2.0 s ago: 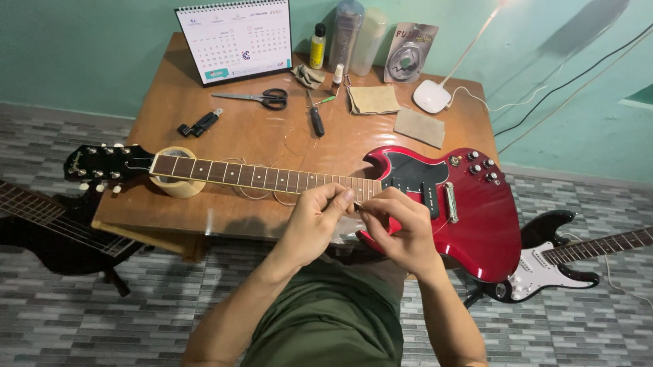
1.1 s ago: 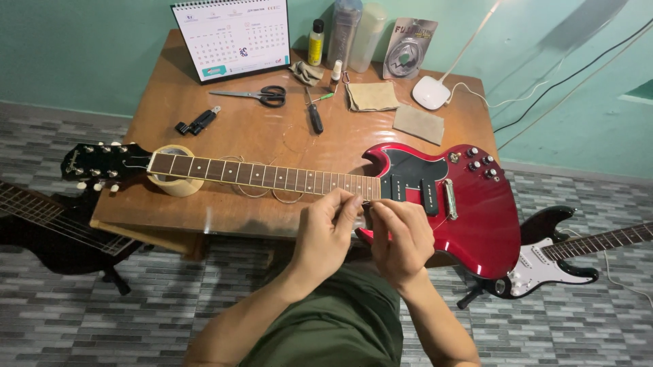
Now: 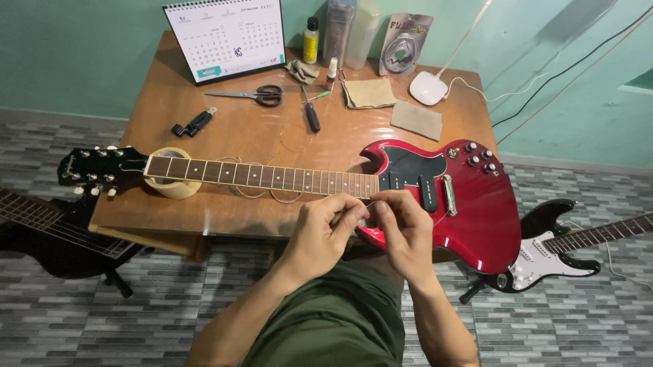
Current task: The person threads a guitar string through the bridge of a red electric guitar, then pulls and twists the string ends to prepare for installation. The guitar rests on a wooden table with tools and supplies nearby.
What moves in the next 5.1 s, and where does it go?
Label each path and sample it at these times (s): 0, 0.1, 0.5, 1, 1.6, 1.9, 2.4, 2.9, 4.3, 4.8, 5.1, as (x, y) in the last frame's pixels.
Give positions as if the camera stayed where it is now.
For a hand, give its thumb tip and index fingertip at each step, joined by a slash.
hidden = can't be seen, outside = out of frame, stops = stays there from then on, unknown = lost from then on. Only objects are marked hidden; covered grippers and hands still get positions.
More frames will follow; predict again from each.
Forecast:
thin coiled metal guitar string: (366, 209) (367, 209) (369, 210) (370, 211) (369, 215) (364, 214) (363, 213) (364, 211) (361, 221) (357, 223) (368, 218)
left hand: (366, 206)/(369, 218) (363, 204)/(369, 218) (367, 205)/(372, 201) (362, 208)/(365, 216) (364, 206)/(368, 216) (359, 208)/(366, 221) (357, 193)/(366, 206) (346, 196)/(355, 206) (358, 196)/(366, 207) (356, 194)/(364, 204) (359, 202)/(366, 205)
right hand: (379, 201)/(370, 198) (380, 205)/(367, 205) (380, 209)/(366, 216) (380, 207)/(378, 200) (382, 206)/(382, 204) (373, 207)/(373, 202) (370, 210)/(386, 186) (410, 197)/(391, 202) (373, 193)/(369, 196) (367, 199)/(359, 194) (385, 191)/(382, 181)

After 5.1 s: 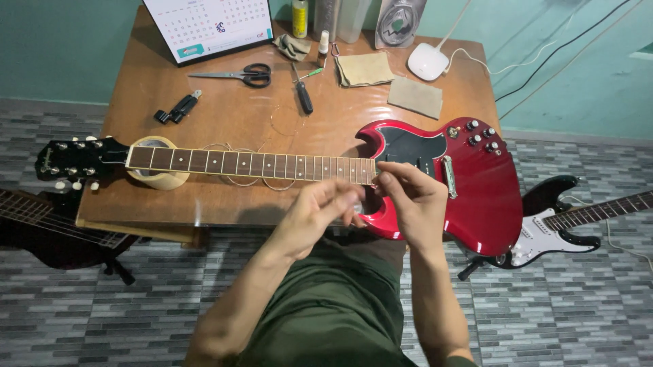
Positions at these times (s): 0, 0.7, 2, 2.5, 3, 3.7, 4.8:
thin coiled metal guitar string: (362, 206) (331, 216) (329, 223) (332, 221) (334, 222) (333, 219) (342, 224)
left hand: (353, 189)/(360, 192) (298, 198)/(309, 208) (312, 205)/(326, 214) (314, 201)/(328, 207) (313, 206)/(329, 212) (311, 205)/(328, 211) (324, 209)/(337, 215)
right hand: (381, 176)/(378, 166) (361, 202)/(356, 190) (341, 237)/(338, 231) (343, 233)/(349, 209) (343, 218)/(363, 195) (346, 219)/(341, 215) (358, 226)/(359, 216)

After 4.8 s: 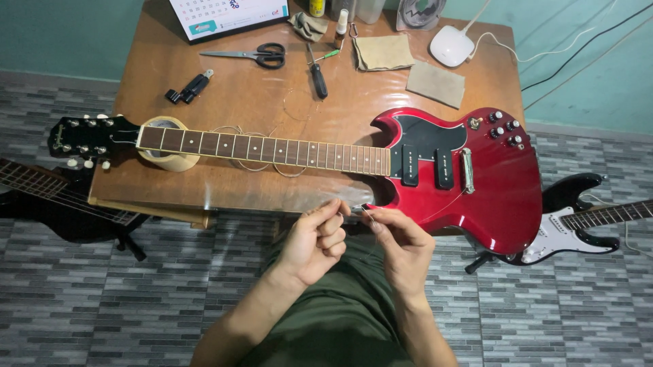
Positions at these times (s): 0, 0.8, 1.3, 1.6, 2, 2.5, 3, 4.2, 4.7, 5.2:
thin coiled metal guitar string: (355, 219) (355, 225) (355, 227) (365, 233) (366, 233) (362, 231) stops
left hand: (337, 203)/(350, 210) (334, 204)/(351, 211) (339, 207)/(356, 215) (378, 237)/(367, 222) (376, 226)/(374, 224) (378, 228)/(370, 220) (357, 217)/(357, 202) (356, 214)/(358, 220) (359, 218)/(362, 226) (352, 213)/(358, 219)
right hand: (371, 222)/(374, 213) (377, 230)/(375, 224) (372, 235)/(377, 231) (374, 231)/(381, 229) (379, 222)/(383, 216) (372, 221)/(370, 212) (374, 221)/(368, 212) (357, 229)/(368, 217) (376, 223)/(370, 216) (386, 214)/(378, 204)

